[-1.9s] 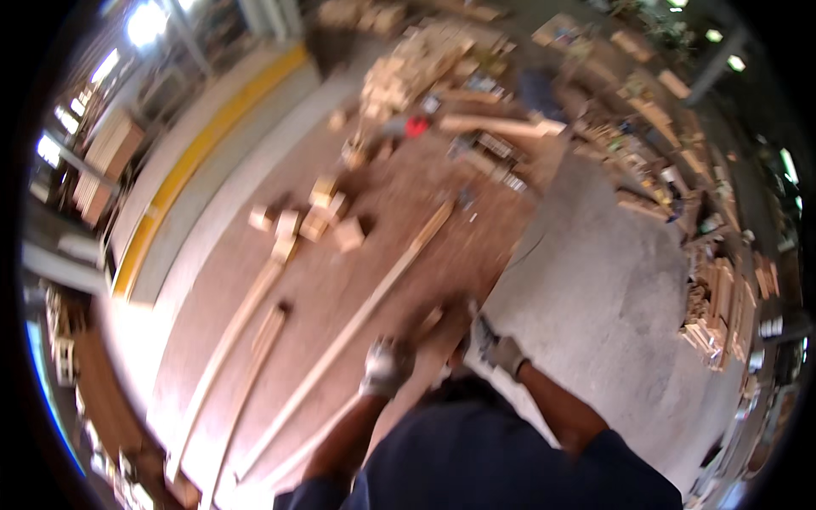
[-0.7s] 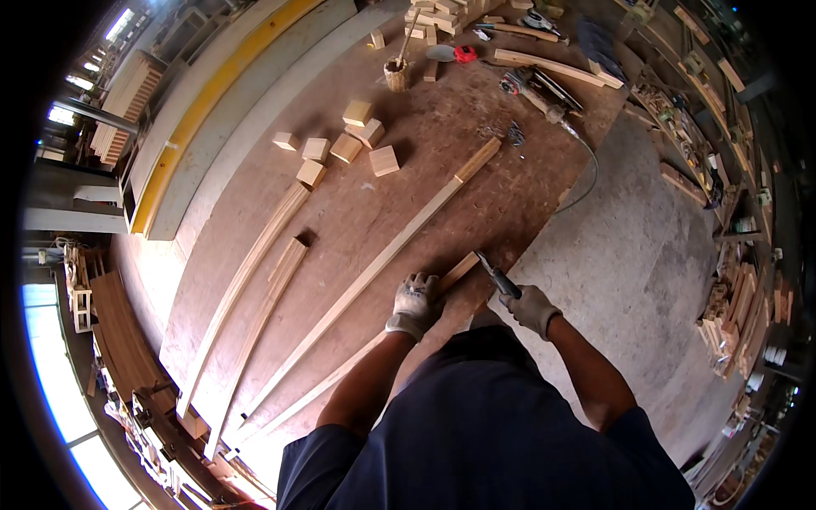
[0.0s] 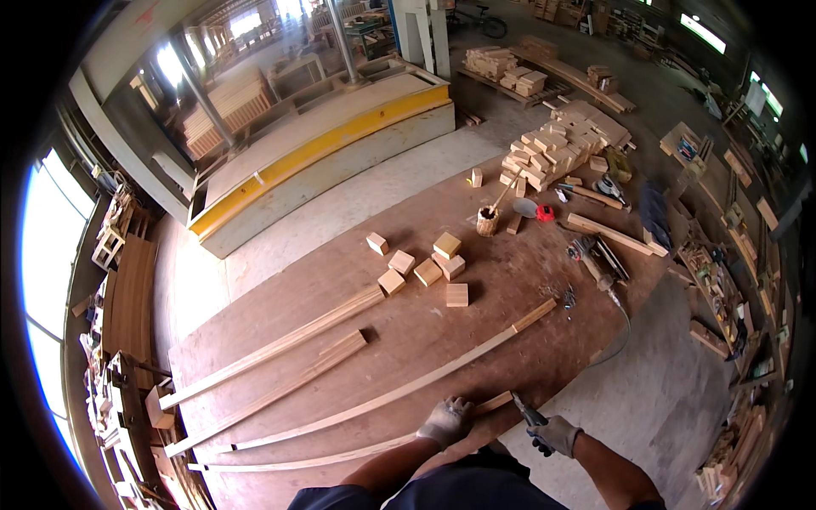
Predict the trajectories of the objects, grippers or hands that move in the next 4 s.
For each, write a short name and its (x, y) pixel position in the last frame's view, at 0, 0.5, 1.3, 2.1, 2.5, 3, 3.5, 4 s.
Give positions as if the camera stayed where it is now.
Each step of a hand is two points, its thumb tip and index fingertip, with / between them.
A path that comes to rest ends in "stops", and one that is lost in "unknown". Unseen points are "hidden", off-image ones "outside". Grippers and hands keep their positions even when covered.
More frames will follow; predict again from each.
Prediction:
pliers with dark handles: (530, 417) (528, 414) (556, 455) (554, 450) (554, 459) (552, 450) (552, 451) (547, 457)
long thin wooden strip: (363, 451) (360, 453) (343, 458) (379, 430) stops
long thin wooden strip: (395, 394) (395, 394) (395, 394) (384, 395) (385, 397) (380, 427) (390, 459) (397, 458)
left hand: (470, 417)/(468, 410) (470, 415)/(472, 407) (380, 453)/(375, 444) (404, 402)/(393, 387) (399, 403)/(389, 397) (407, 432)/(393, 426) (411, 463)/(401, 454) (400, 421)/(404, 406)
right hand: (528, 431)/(531, 434) (525, 421)/(516, 426) (555, 468)/(555, 473) (547, 462)/(547, 468) (546, 474)/(548, 476) (544, 470)/(546, 473) (542, 468)/(545, 472) (536, 468)/(542, 477)

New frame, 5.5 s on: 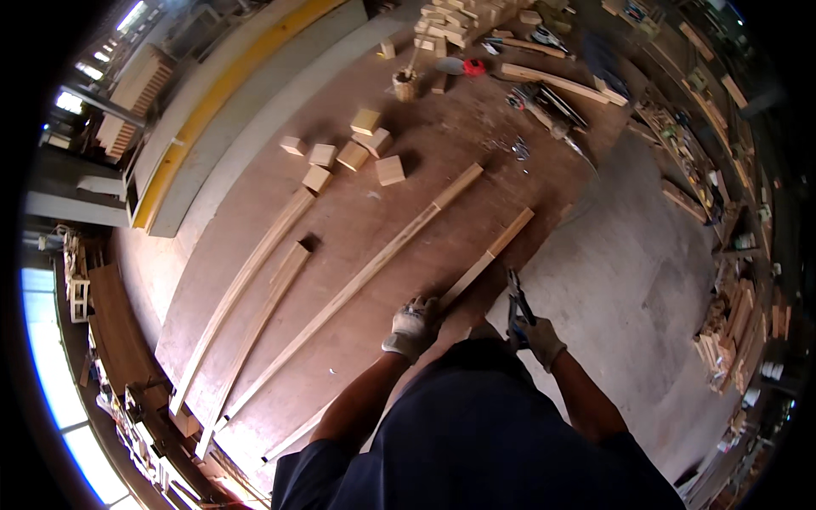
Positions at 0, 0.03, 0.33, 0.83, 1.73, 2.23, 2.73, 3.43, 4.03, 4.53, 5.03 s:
pliers with dark handles: (516, 300) (518, 302) (526, 311) (531, 324) (536, 329) hidden hidden (522, 311) (529, 322) (534, 331) (536, 346)
long thin wooden strip: (354, 287) (354, 287) (354, 287) (340, 298) (361, 329) (346, 344) (378, 310) stops
long thin wooden strip: (402, 337) (399, 336) (372, 336) (364, 328) (371, 332) (363, 344) (388, 318) stops
long wooden slat with tape on its end: (249, 342) (249, 342) (249, 342) (249, 342) (249, 342) (249, 342) (249, 342) (249, 342) (277, 333) (284, 345) (340, 372)
left hand: (440, 318)/(434, 303) (437, 316)/(432, 301) (404, 315)/(401, 299) (357, 292)/(351, 285) (376, 338)/(362, 317) (394, 315)/(381, 290) (395, 310)/(388, 292) (339, 309)/(321, 295) (309, 301)/(301, 290) (320, 312)/(306, 310) (400, 344)/(382, 341)
right hand: (516, 321)/(511, 327) (517, 322)/(513, 327) (525, 327)/(522, 333) (532, 340)/(531, 347) (533, 348)/(537, 355) (521, 302)/(527, 309) (486, 283)/(494, 290) (516, 307)/(521, 315) (533, 344)/(536, 352) (533, 347)/(534, 355) (532, 360)/(533, 366)

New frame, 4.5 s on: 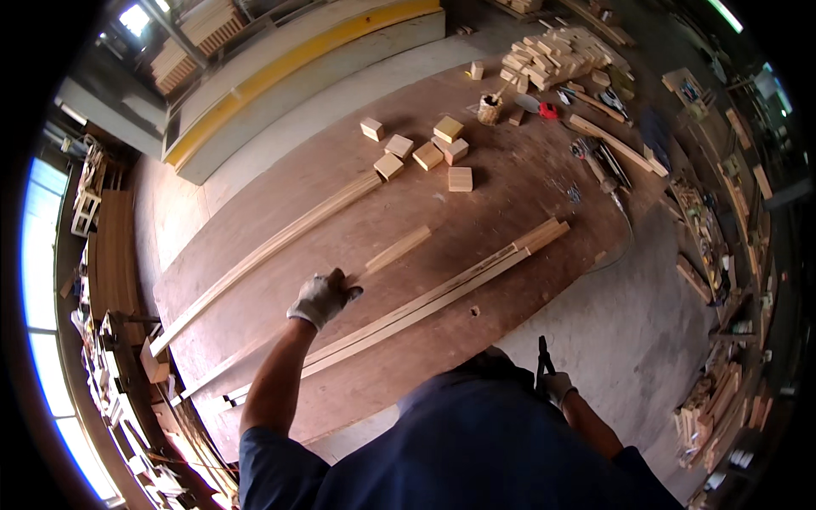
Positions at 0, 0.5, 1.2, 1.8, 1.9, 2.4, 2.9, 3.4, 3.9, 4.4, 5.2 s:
pliers with dark handles: (544, 362) (541, 377) (548, 366) (523, 324) (521, 320) (518, 320) (515, 326) (515, 325) (515, 322) (526, 320) (539, 309)
long wooden slat with tape on its end: (300, 319) (353, 359) (413, 349) (401, 350) stops
left hand: (357, 292)/(342, 288) (432, 340)/(412, 335) (499, 317)/(483, 303) (463, 322)/(469, 303) (463, 323)/(470, 303) (463, 324)/(471, 303) (466, 330)/(473, 306) (483, 340)/(480, 305) (480, 337)/(479, 306) (472, 328)/(476, 304) (467, 323)/(473, 301)
right hand: (540, 377)/(540, 384) (535, 390)/(534, 396) (542, 379)/(538, 386) (524, 342)/(521, 355) (521, 339)/(519, 351) (517, 337)/(512, 349) (512, 340)/(495, 343) (510, 338)/(492, 341) (512, 328)/(490, 332) (525, 333)/(511, 344) (558, 318)/(559, 311)

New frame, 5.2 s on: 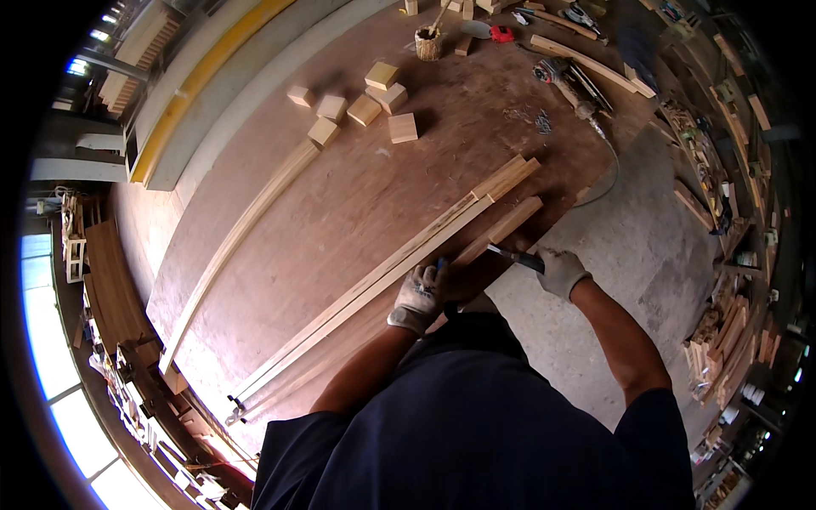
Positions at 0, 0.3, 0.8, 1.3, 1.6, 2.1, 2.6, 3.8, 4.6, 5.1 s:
pliers with dark handles: (519, 258) (516, 253) (525, 263) (517, 257) (514, 257) (518, 256) (514, 268) (554, 274) (548, 313) (539, 300)
long wooden slat with tape on its end: (381, 317) (381, 314) (357, 333) (360, 333) (360, 334) (351, 344) (349, 340) (342, 340) (373, 264) (106, 119)
left hand: (439, 283)/(443, 258) (433, 284)/(437, 259) (400, 312)/(398, 294) (404, 307)/(404, 288) (403, 307)/(405, 288) (403, 308)/(407, 286) (408, 307)/(410, 287) (340, 354)/(328, 342) (394, 264)/(395, 247) unknown
right hand: (541, 266)/(542, 258) (536, 264)/(541, 251) (522, 280)/(526, 286) (522, 279)/(528, 275) (520, 280)/(527, 274) (523, 280)/(533, 276) (516, 280)/(507, 288) (543, 276)/(540, 283) (540, 317)/(540, 322) (528, 308)/(526, 315)

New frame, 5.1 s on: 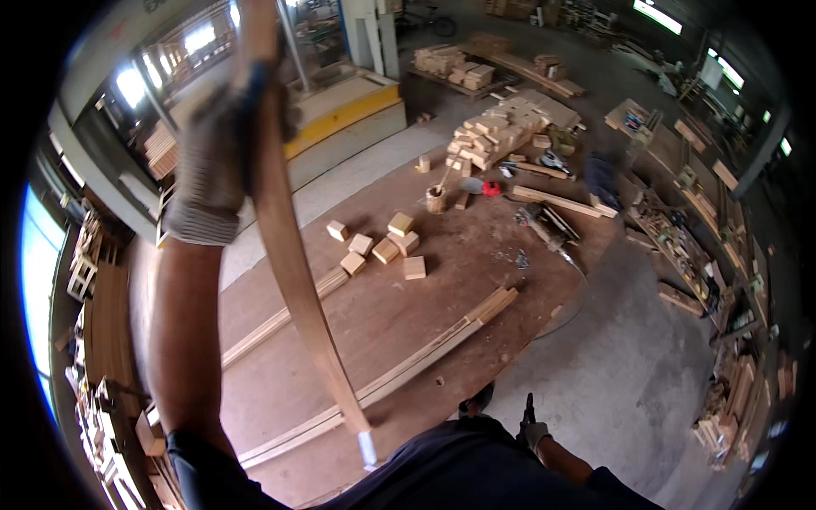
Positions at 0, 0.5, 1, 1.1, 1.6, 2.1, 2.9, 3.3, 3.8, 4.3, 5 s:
pliers with dark handles: (529, 413) (526, 420) (523, 407) (522, 406) (526, 416) (536, 381) (509, 380) (497, 389) stops
long wooden slat with tape on its end: (273, 191) (287, 304) (373, 421) (372, 429) (369, 433) (388, 421) (377, 425) stops
left hand: (239, 86)/(268, 78) (158, 282)/(167, 263) (271, 440)/(281, 442) (273, 450)/(283, 452) (291, 455)/(295, 467) (451, 404)/(444, 377) (461, 377)/(464, 364) (449, 385)/(454, 372) stops
right hand: (519, 421)/(517, 427) (517, 425)/(517, 433) (514, 414)/(514, 424) (513, 413)/(513, 423) (523, 422)/(521, 429) (531, 401)/(521, 401) (504, 404)/(495, 402) (495, 405)/(488, 410) stops

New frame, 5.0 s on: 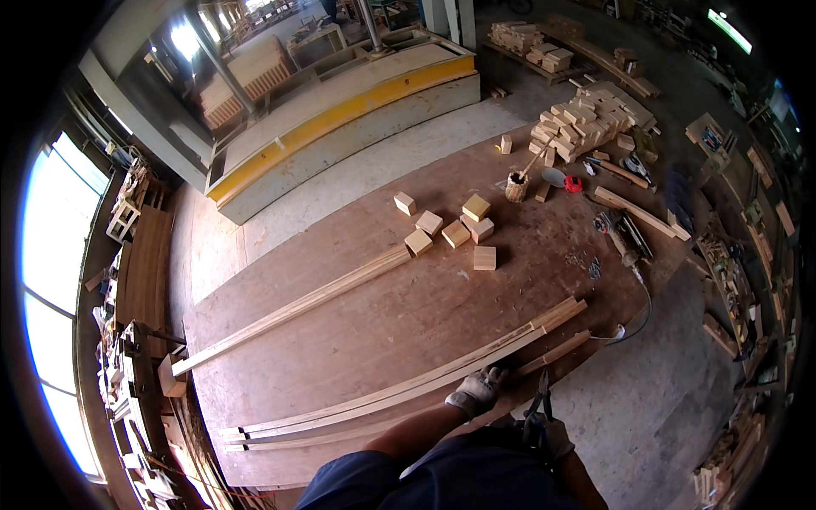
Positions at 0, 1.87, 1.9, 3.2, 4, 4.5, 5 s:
long wooden slat with tape on its end: (412, 416) (431, 405) stops
right hand: (535, 415)/(528, 424) (533, 419)/(526, 420) (533, 418)/(526, 420) (522, 400)/(512, 409) (533, 409)/(531, 418) (536, 406)/(529, 416) (544, 407)/(535, 414)

